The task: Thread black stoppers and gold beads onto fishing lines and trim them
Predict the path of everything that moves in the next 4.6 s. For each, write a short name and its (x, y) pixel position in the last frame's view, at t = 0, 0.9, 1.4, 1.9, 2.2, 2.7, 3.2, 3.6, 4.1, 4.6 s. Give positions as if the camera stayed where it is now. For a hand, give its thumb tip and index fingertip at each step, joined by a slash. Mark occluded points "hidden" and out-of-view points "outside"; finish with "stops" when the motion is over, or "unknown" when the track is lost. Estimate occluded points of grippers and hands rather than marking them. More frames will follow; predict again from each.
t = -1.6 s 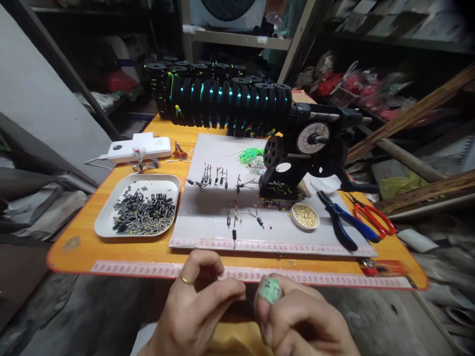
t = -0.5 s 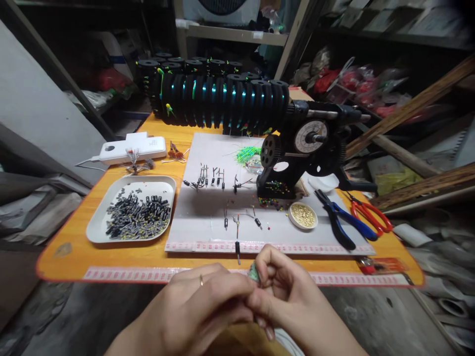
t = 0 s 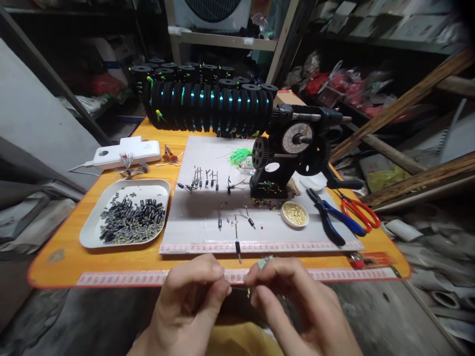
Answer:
fishing line with black stopper sleeve: (237, 247) (239, 253) (220, 247) (212, 238) (208, 232) (213, 235) (218, 244) (217, 239) (211, 235) (226, 237)
left hand: (219, 288)/(218, 279) (254, 293)/(282, 287) (226, 275)/(243, 289) (222, 266)/(235, 276) (225, 260)/(234, 266) (233, 266)/(246, 267) (232, 276)/(241, 286) (235, 275)/(243, 289) (227, 270)/(241, 276) (231, 258)/(225, 266)
right hand: (260, 291)/(256, 289) (296, 291)/(303, 303) (274, 288)/(270, 294) (271, 271)/(266, 293) (271, 269)/(268, 276) (262, 274)/(263, 297) (259, 272)/(245, 278) (258, 290)/(248, 298) (253, 270)/(243, 283) (249, 263)/(231, 269)

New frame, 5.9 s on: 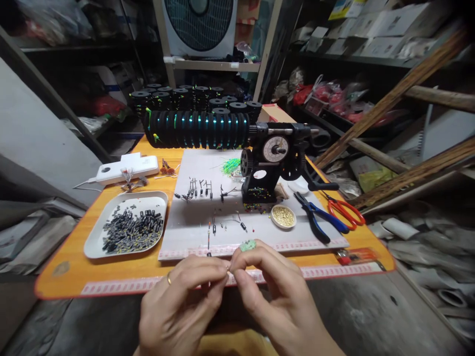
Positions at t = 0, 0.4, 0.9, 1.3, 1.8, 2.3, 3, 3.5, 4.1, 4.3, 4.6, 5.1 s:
fishing line with black stopper sleeve: (209, 254) (213, 255) (209, 253) (216, 253) (215, 252) (219, 252) (219, 238) (223, 228) (232, 227) (229, 229) (231, 234) (243, 229)
left hand: (217, 277)/(226, 277) (220, 280)/(223, 286) (223, 287)/(224, 296) (220, 281)/(221, 291) (221, 279)/(225, 288) (223, 270)/(225, 275) (216, 261)/(228, 257) (216, 245)/(221, 249) (219, 244)/(224, 249) (221, 246)/(225, 249) (220, 247)/(224, 249) (219, 242)/(227, 247)
right hand: (239, 275)/(235, 285) (237, 278)/(232, 289) (237, 290)/(229, 294) (231, 284)/(229, 294) (232, 276)/(242, 292) (241, 274)/(224, 269) (240, 260)/(239, 263) (240, 248)/(236, 251) (246, 251)/(241, 249) (247, 251)/(243, 250) (252, 252)/(248, 251) (259, 252)/(254, 251)

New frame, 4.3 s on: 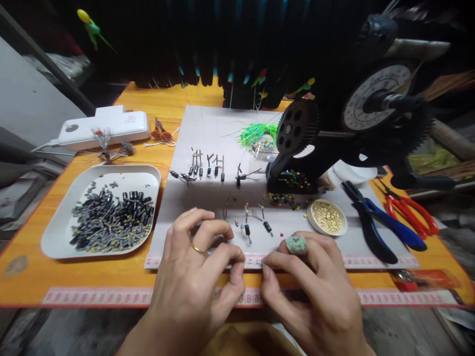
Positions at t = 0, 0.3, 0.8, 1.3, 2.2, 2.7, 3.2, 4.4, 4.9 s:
red-handled scissors: (408, 211) (408, 211) (408, 211) (408, 211) (408, 211) (408, 211) (408, 211) (408, 211) outside
fishing line with black stopper sleeve: (247, 229) (249, 235) (267, 231) (259, 234) (278, 251) (281, 310) (251, 297) (252, 296) (257, 309)
left hand: (235, 254)/(240, 262) (233, 254)/(240, 261) (231, 250)/(244, 260) (229, 253)/(238, 263) (243, 309)/(267, 338) (308, 354)/(323, 354) (270, 322)/(298, 307) (325, 340)/(287, 316) (307, 349)/outside
right hand: (271, 263)/(267, 264) (278, 264)/(274, 265) (287, 265)/(283, 266) (287, 261)/(282, 264) (307, 302)/(306, 314) outside outside (433, 252)/(401, 239) outside

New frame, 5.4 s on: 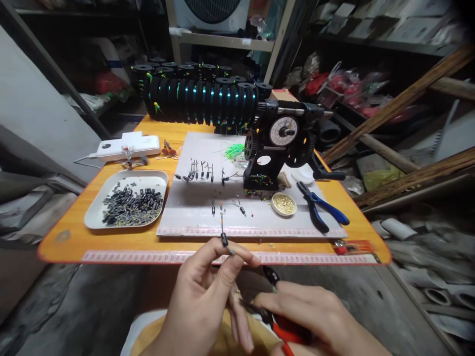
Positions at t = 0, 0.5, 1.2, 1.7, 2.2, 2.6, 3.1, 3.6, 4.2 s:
red-handled scissors: (341, 264) (274, 326) (359, 239) (338, 200) (344, 202) (344, 202) (339, 199) (318, 231) (254, 332)
fishing line with black stopper sleeve: (224, 239) (225, 240) (219, 233) (214, 238) (213, 227) (223, 235) (220, 231) stops
left hand: (247, 251)/(251, 264) (247, 253)/(248, 264) (225, 245)/(236, 262) (219, 284)/(222, 305) (203, 299)/(215, 319) (222, 283)/(224, 299) unknown

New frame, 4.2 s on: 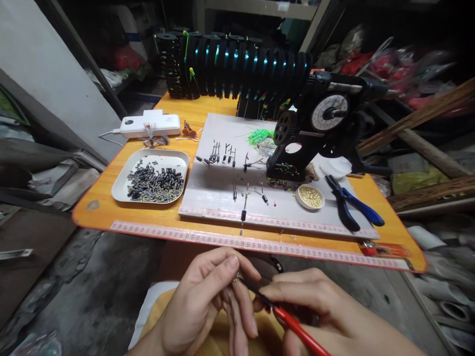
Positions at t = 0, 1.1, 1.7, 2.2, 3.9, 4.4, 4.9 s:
red-handled scissors: (288, 318) hidden (379, 202) stops
fishing line with black stopper sleeve: (243, 215) (239, 216) (244, 221) (261, 203) hidden hidden (236, 175)
left hand: (234, 253)/(255, 280) (243, 259)/(256, 288) (256, 236)/(260, 233) unknown

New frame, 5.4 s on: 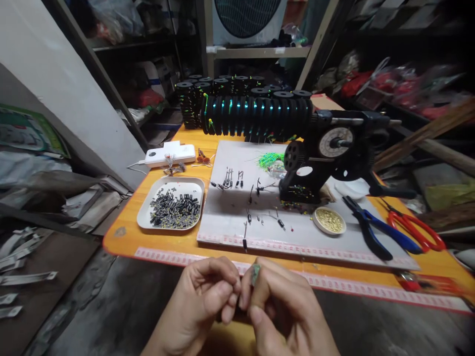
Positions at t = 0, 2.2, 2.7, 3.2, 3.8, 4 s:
fishing line with black stopper sleeve: (245, 243) hidden hidden hidden (263, 240) (253, 238)
small gold bead: hidden hidden hidden (310, 295) (275, 312) (273, 315)
right hand: (248, 309)/(266, 329) (333, 217)/(327, 224) (340, 215)/(328, 219) (312, 294)/(325, 291) (280, 318)/(288, 318) (285, 320)/(283, 319)

